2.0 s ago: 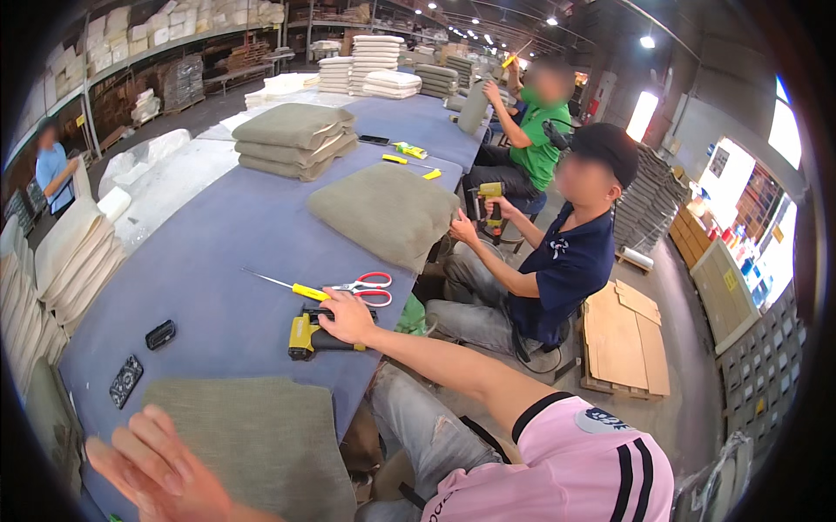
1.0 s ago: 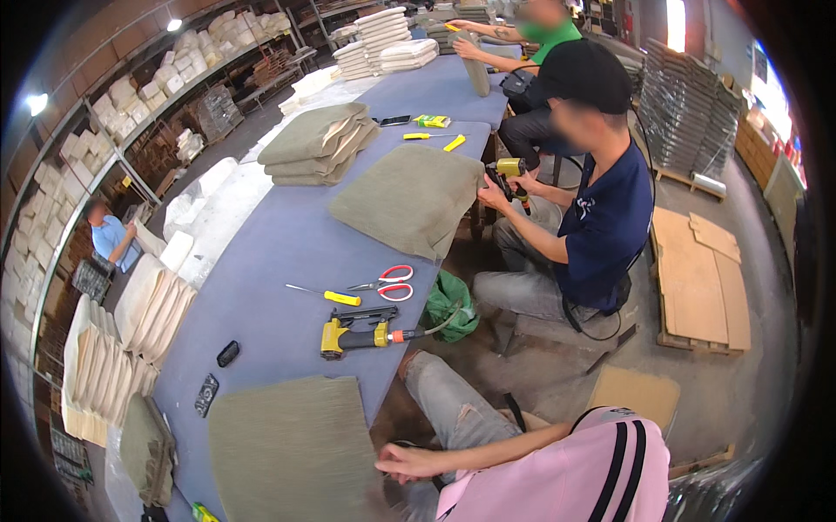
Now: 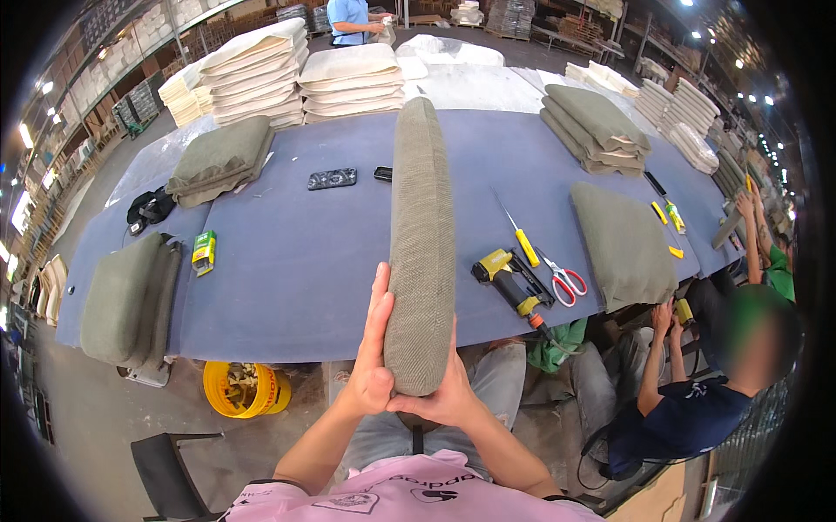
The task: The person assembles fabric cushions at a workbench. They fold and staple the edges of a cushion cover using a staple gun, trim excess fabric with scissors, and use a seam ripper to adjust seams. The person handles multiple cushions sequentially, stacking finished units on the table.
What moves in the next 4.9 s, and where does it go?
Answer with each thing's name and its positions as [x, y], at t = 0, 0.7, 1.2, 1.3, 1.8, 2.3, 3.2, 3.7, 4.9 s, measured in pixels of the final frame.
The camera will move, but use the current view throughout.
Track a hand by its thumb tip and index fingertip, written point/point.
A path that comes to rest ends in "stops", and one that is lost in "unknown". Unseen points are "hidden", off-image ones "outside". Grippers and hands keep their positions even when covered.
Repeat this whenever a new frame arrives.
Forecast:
olive green fabric cushion: [421, 248] [341, 281] [394, 285] [394, 285] [376, 304] [379, 316] [382, 312] [371, 223] [335, 207]
left hand: [391, 378]/[381, 285] [232, 273]/[242, 265] [321, 372]/[305, 344] [333, 369]/[320, 343] [325, 399]/[341, 403] [331, 413]/[348, 434] [306, 415]/[317, 428] [313, 164]/[295, 181] [345, 167]/[338, 151]
right hand: [384, 408]/[442, 298] [441, 405]/[441, 379] [515, 352]/[514, 341] [518, 343]/[526, 325] [492, 314]/[479, 319] [506, 332]/[497, 331] [414, 372]/[412, 354] [364, 199]/[365, 227] [490, 291]/[516, 255]

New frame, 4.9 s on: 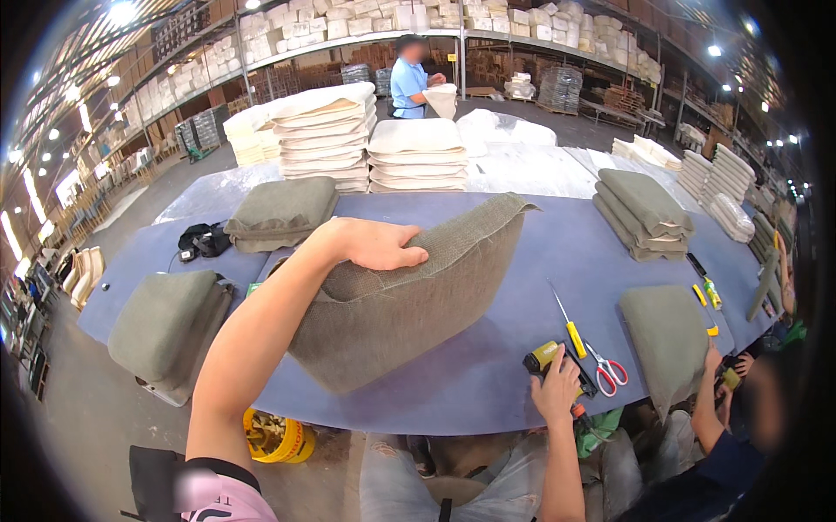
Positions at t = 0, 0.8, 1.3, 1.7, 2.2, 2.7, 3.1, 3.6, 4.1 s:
olive green fabric cushion: [405, 294] [405, 320] [400, 325] [393, 290] [313, 316] [381, 370] [421, 367] stops
yellow and black staple gun: [555, 372] [487, 332] [467, 342] [504, 350] [535, 370] stops
red and white scissors: [605, 369] [605, 369] [605, 369] [605, 369] [603, 368] [603, 370] [598, 439] [481, 498] [464, 472]
left hand: [425, 260]/[414, 239] [430, 296]/[435, 248] [421, 298]/[430, 254] [411, 247]/[401, 222] [263, 300]/[249, 304] [401, 436]/[424, 435] [486, 471]/[492, 465] [487, 422]/[470, 426] [473, 427]/[459, 434]
right hand: [536, 381]/[564, 348] [459, 352]/[469, 337] [442, 360]/[450, 337] [496, 367]/[512, 348] [594, 387]/[610, 371] [604, 379]/[615, 373] [589, 439]/[592, 436] [469, 493]/[462, 500] [458, 460]/[436, 473]

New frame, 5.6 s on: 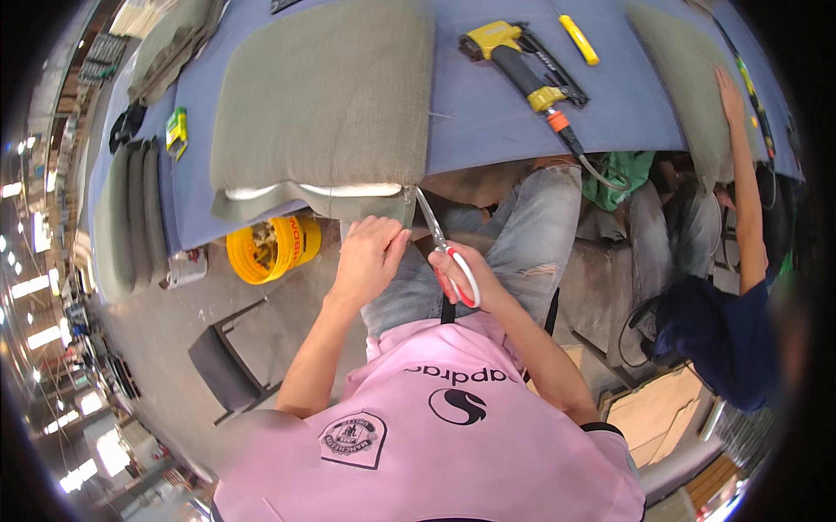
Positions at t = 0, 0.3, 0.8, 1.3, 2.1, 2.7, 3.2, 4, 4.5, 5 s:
olive green fabric cushion: [324, 107] [320, 121] [315, 123] [333, 105] [369, 65] [276, 45] [304, 6] outside outside outside
red and white scissors: [444, 253] [458, 239] [459, 221] [418, 202] [493, 38] [504, 72] [471, 175] [236, 229] [202, 186] [296, 144]
left hand: [405, 236]/[392, 245] [390, 251]/[378, 262] [381, 263]/[372, 273] [217, 196]/[216, 197] [310, 165]/[307, 172] [96, 99]/[110, 98] unknown
right hand: [430, 253]/[444, 275] [447, 254]/[478, 246] [455, 236]/[486, 221] [445, 175]/[428, 185] [506, 37]/[535, 25] [495, 75]/[513, 94] [430, 216]/[474, 166] [334, 231]/[393, 178] [331, 201]/[394, 153] [379, 160]/[420, 143]

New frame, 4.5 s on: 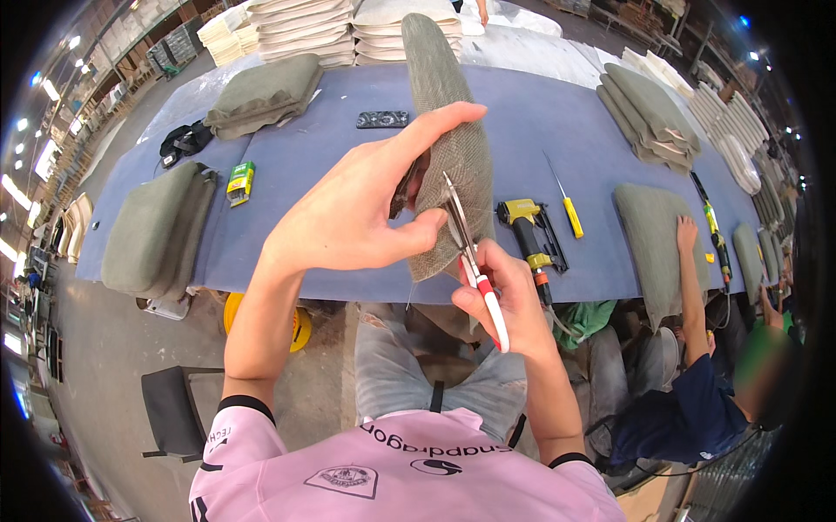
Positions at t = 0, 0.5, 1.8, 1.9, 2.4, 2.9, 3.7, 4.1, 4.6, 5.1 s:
olive green fabric cushion: [451, 150] [472, 159] [490, 146] [498, 144] [514, 147] [485, 147] [404, 222] [401, 245] [406, 240] [408, 234]
red and white scissors: [475, 268] [501, 271] [509, 275] [515, 271] [522, 274] [517, 305] [483, 255] [443, 376] [428, 362] [424, 351]
left hand: [423, 220]/[470, 117] [452, 222]/[499, 116] [517, 225]/[549, 127] [524, 221]/[554, 127] [542, 219]/[574, 129] [504, 202]/[528, 128] [351, 315]/[320, 282] [371, 367]/[363, 358] [371, 338]/[369, 333] [374, 343]/[371, 339]
right hand: [442, 295]/[474, 280] [467, 282]/[488, 279] [481, 283]/[488, 283] [483, 277]/[491, 277] [499, 279]/[502, 278] [482, 313]/[485, 308] [458, 250]/[458, 251] [434, 389]/[446, 388] [415, 369]/[438, 381] [410, 363]/[440, 356]

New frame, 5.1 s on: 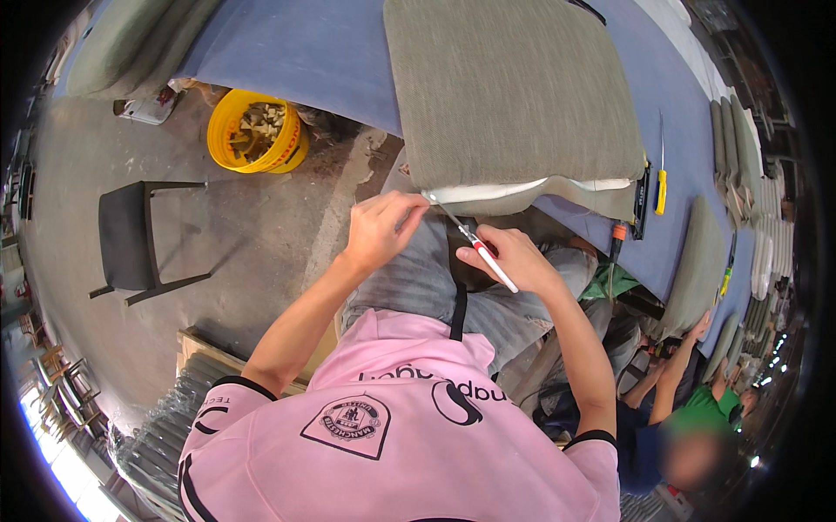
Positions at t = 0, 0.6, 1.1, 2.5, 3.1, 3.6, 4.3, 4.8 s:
olive green fabric cushion: [512, 98] [512, 104] [512, 104] [512, 104] [512, 104] [512, 104] [522, 88] [433, 56]
red and white scissors: [477, 245] [482, 267] [481, 295] [440, 265] [538, 275] [659, 236] [664, 242] [664, 242]
small white foam scrap: [428, 198] [395, 213] [410, 226] hidden hidden hidden hidden hidden
left hand: [419, 211]/[420, 205] [388, 215]/[385, 210] [425, 228]/[426, 229] [417, 254]/[407, 261] [280, 185]/[286, 186] [336, 236]/[340, 236] [543, 156]/[547, 181] [380, 58]/[364, 58]
right hand: [457, 255]/[489, 258] [465, 284]/[493, 281] [467, 303]/[481, 309] [420, 271]/[440, 287] [520, 282]/[524, 278] [649, 253]/[660, 249] [545, 285]/[555, 278] [566, 263]/[651, 241]

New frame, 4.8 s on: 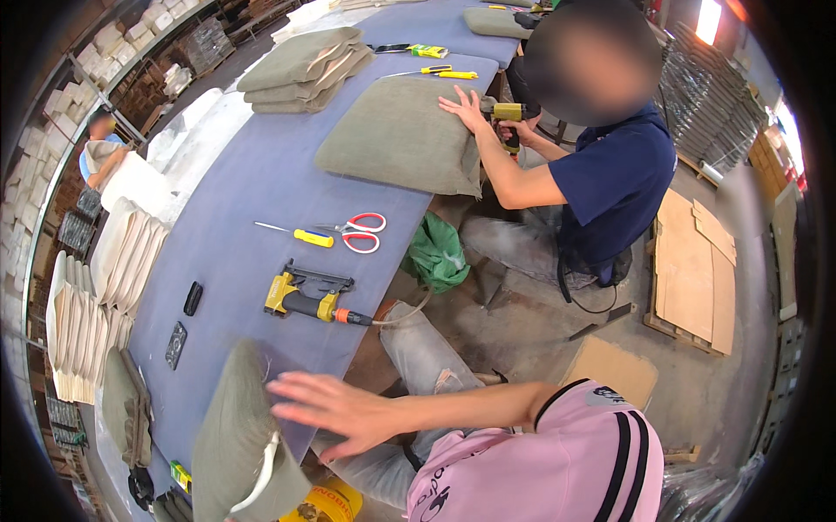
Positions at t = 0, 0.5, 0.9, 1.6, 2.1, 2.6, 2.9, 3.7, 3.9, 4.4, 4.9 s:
olive green fabric cushion: [246, 444] [190, 448] [190, 447] [187, 453] [192, 451] [200, 464] [203, 452] [197, 444] [192, 444] [196, 444] [198, 431]
left hand: [236, 514]/[242, 504] [190, 515]/[198, 514] [182, 410]/[167, 400] [189, 426]/[186, 447] [192, 427]/[183, 445] [212, 446]/[201, 464] [199, 438]/[184, 454] [160, 383]/[148, 391] [157, 376]/[151, 387] [167, 396]/[129, 408] [177, 431]/[118, 420]
right hand: [323, 450]/[282, 400] [187, 406]/[163, 373] [189, 400]/[165, 359] [201, 414]/[190, 401] [204, 419]/[188, 399] [211, 429]/[202, 412] [215, 429]/[185, 390] [193, 409]/[172, 352] [193, 404]/[171, 345] [185, 392]/[175, 376] [171, 363]/[170, 359]

